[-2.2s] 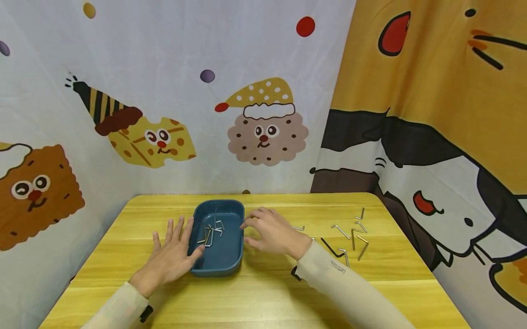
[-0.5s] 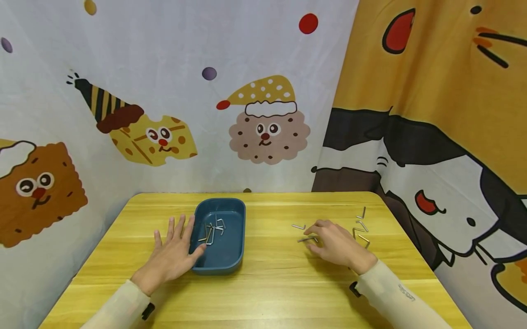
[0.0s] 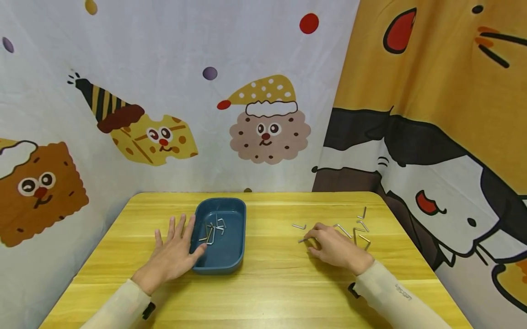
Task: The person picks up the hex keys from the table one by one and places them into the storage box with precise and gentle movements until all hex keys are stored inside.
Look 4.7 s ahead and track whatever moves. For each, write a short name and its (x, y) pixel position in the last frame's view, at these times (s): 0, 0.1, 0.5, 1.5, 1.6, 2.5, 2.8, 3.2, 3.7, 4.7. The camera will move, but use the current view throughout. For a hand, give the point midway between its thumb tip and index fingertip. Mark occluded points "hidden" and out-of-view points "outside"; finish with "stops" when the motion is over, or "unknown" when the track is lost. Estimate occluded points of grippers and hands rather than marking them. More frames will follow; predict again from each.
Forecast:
silver hex key: (306, 239) (305, 240) (306, 240) (306, 239) (306, 238) (298, 240) (289, 238) (280, 237) (265, 236) (244, 230)
right hand: (308, 245) (307, 246) (306, 245) (306, 246) (306, 246) (298, 243) (290, 240) (280, 239) (265, 238) (243, 232)

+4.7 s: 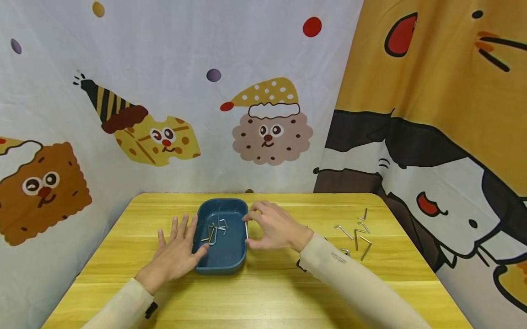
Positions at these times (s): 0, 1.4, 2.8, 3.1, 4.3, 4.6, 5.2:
silver hex key: (246, 230) (222, 221) (213, 217) (213, 217) stops
right hand: (246, 232) (221, 223) (211, 219) (211, 219) (223, 222) (231, 225) (266, 228)

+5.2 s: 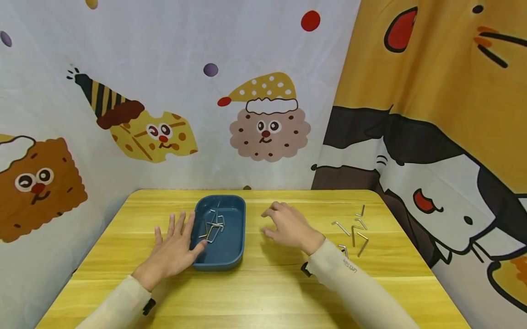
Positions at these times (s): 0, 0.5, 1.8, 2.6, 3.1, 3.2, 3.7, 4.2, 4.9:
small silver hex key: (298, 224) (298, 224) (298, 225) (298, 227) (298, 228) (297, 228) (291, 228) (283, 227) (263, 228)
right hand: (264, 225) (288, 226) (297, 229) (294, 232) (295, 233) (294, 232) (289, 231) (281, 229) (260, 231)

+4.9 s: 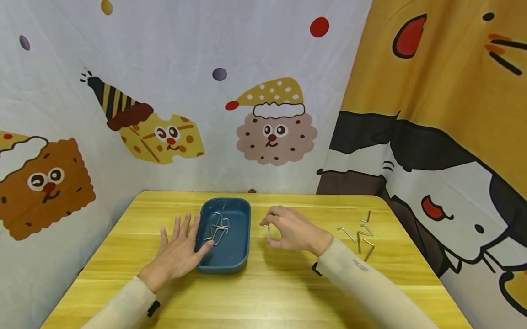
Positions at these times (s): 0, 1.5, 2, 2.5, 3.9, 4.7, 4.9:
small silver hex key: (268, 231) (232, 236) (223, 240) (215, 240) (217, 245) stops
right hand: (266, 234) (229, 241) (220, 247) (213, 246) (218, 244) (254, 242) (269, 242)

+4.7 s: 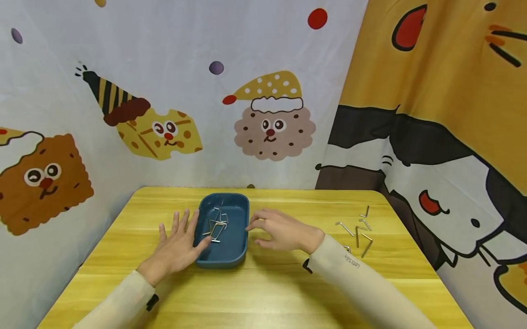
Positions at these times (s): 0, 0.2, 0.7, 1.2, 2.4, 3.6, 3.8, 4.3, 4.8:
black hex key: (333, 243) (333, 243) (333, 243) (333, 243) (327, 240) (328, 240) (327, 241) (323, 238) (314, 238)
right hand: (253, 238) (267, 238) (304, 240) (327, 244) (327, 240) (329, 242) (329, 242) (324, 239) (316, 239)

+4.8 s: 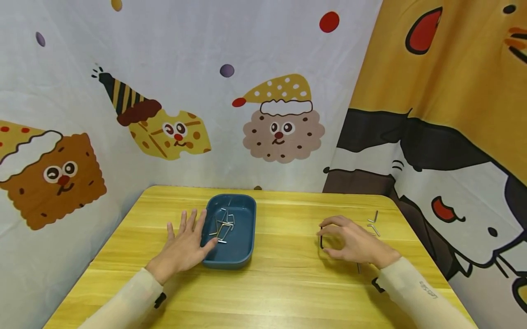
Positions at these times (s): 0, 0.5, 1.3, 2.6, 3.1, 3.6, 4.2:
black hex key: (321, 241) (310, 240) (288, 238) (250, 236) (235, 236) (228, 235) (222, 230)
right hand: (323, 243) (312, 242) (290, 242) (251, 238) (236, 239) (228, 239) (222, 233)

